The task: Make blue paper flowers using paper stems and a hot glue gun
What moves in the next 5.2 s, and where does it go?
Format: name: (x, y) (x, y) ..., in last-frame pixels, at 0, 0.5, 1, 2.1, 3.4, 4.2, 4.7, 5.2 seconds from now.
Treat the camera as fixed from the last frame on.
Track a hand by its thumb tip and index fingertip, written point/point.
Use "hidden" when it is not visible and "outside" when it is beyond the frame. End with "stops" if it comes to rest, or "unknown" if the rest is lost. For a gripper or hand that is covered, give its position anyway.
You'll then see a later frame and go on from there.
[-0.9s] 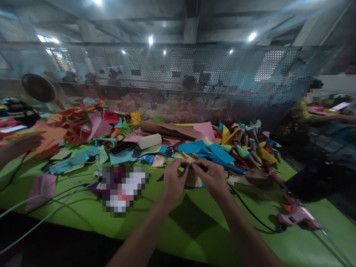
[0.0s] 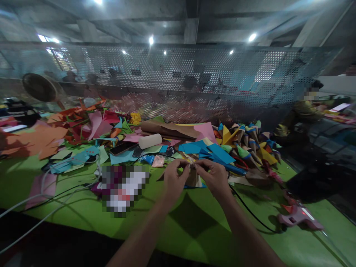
brown rolled paper stem: (191, 174) (191, 173) hidden (189, 170) (192, 169) (192, 169) (192, 163) (194, 153)
left hand: (188, 165)/(188, 165) (190, 166)/(189, 165) (190, 171)/(194, 169) (187, 162)/(188, 160) (192, 165)/(189, 162) (193, 167)/(191, 167) (187, 163)/(185, 163) (171, 146)/(169, 149)
right hand: (195, 165)/(192, 167) (194, 164)/(190, 167) (169, 180)/(163, 176) (198, 159)/(200, 157) (194, 168)/(196, 168) (197, 166)/(198, 167) (200, 164)/(204, 165) (223, 151)/(222, 154)

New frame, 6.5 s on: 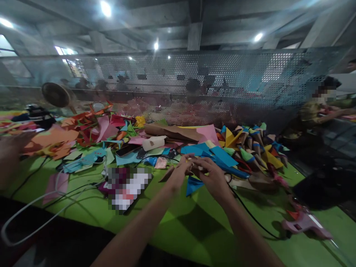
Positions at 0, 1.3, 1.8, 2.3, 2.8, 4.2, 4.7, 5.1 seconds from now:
brown rolled paper stem: (192, 166) (185, 173) (181, 167) (181, 169) (180, 171) (178, 171) (179, 166) (177, 165)
left hand: (192, 162)/(195, 156) (189, 179)/(189, 169) (186, 174)/(183, 163) (190, 178)/(186, 166) (188, 183)/(185, 167) (186, 183)/(184, 167) (184, 171)/(184, 164) (182, 168)/(184, 165)
right hand: (195, 168)/(190, 161) (192, 174)/(184, 171) (186, 177)/(181, 167) (185, 177)/(183, 173) (182, 179)/(179, 171) (183, 179)/(180, 175) (196, 166)/(194, 161) (196, 165)/(195, 160)

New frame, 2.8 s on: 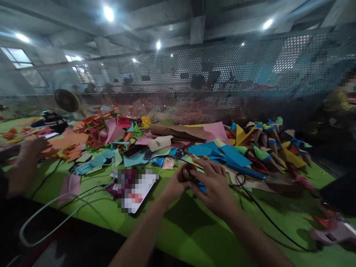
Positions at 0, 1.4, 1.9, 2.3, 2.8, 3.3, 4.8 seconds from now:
brown rolled paper stem: (189, 173) (187, 172) (187, 167) (185, 166) (180, 160) (179, 163) (177, 161)
left hand: (198, 185)/(194, 168) (197, 186)/(193, 168) (194, 172)/(193, 165) (191, 170)/(192, 166) (186, 165)/(189, 164) (188, 167)/(186, 159) (187, 167)/(183, 160)
right hand: (192, 181)/(188, 173) (193, 181)/(189, 177) (206, 167)/(203, 161) (206, 166)/(204, 161) (214, 162)/(212, 159) (220, 164)/(218, 162) (228, 157)/(226, 155)

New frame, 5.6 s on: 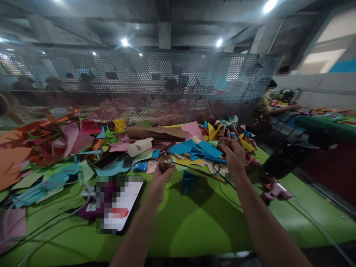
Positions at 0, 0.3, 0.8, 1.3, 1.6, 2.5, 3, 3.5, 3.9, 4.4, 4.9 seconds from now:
brown rolled paper stem: (166, 161) (172, 162) (172, 161) (171, 159) (170, 160) (168, 160) (170, 162) (173, 162) (175, 163) (176, 164) (177, 165)
scissors with red and yellow handles: hidden hidden hidden hidden hidden hidden hidden (203, 166) (203, 166) (201, 172) (200, 173)
left hand: (176, 165)/(170, 159) (179, 165)/(177, 160) (175, 163)/(175, 162) (173, 162)/(173, 162) (172, 162)/(172, 163) (170, 163)/(172, 162) (171, 163)/(174, 162) (173, 165)/(178, 163) (173, 165)/(178, 162) (175, 166)/(179, 163) (177, 167)/(181, 166)
right hand: (220, 144)/(220, 140) (213, 151)/(212, 148) (193, 162)/(191, 159) (207, 151)/(206, 148) (229, 149)/(226, 146) (223, 155)/(217, 143) (229, 147)/(226, 139) (203, 165)/(196, 160) (201, 164)/(196, 164) (194, 178)/(192, 172) unknown

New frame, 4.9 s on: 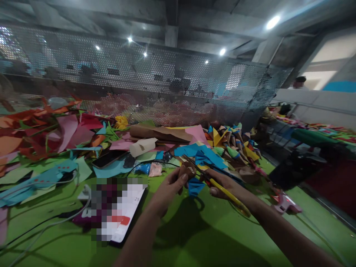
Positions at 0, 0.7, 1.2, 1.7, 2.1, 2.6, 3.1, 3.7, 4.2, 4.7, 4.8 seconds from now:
scissors with red and yellow handles: (214, 182) (212, 183) (215, 183) (216, 184) (218, 184) (221, 177) (214, 183) (214, 184) (215, 185) stops
left hand: (189, 173)/(191, 171) (190, 174)/(192, 174) (189, 173)/(191, 175) (188, 172)/(190, 176) (186, 170)/(188, 171) (183, 170)/(187, 172) (180, 169)/(186, 178) (181, 169)/(189, 178) (181, 168)/(186, 176) (180, 167)/(184, 180) (180, 167)/(185, 180)

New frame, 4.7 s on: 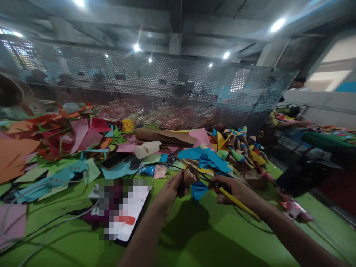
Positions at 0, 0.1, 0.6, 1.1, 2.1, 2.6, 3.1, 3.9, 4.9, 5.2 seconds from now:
brown rolled paper stem: (189, 177) (189, 176) (187, 178) (188, 178) (188, 174) (185, 174) (180, 173) (175, 176) (171, 177) hidden
scissors with red and yellow handles: (220, 189) (221, 190) (222, 192) (226, 189) (231, 165) hidden hidden hidden hidden hidden
folded blue paper petal: (199, 191) (199, 191) (199, 191) (199, 191) (199, 191) (203, 188) (201, 170) (208, 163) (194, 190) (186, 184)
left hand: (184, 169)/(188, 183) (184, 169)/(189, 183) (181, 168)/(189, 183) (182, 169)/(189, 181) (187, 175)/(186, 173) (189, 179)/(184, 171) (192, 181)/(188, 173) (178, 180)/(174, 173) (188, 186)/(189, 189) (179, 181)/(182, 183)
right hand: (212, 200)/(210, 190) (212, 200)/(211, 190) (214, 202)/(212, 191) (216, 198)/(215, 188) (233, 166)/(224, 158) (208, 191)/(198, 179) (199, 175)/(203, 177) (208, 168)/(209, 168) (207, 168)/(203, 165) (202, 161)/(199, 163)

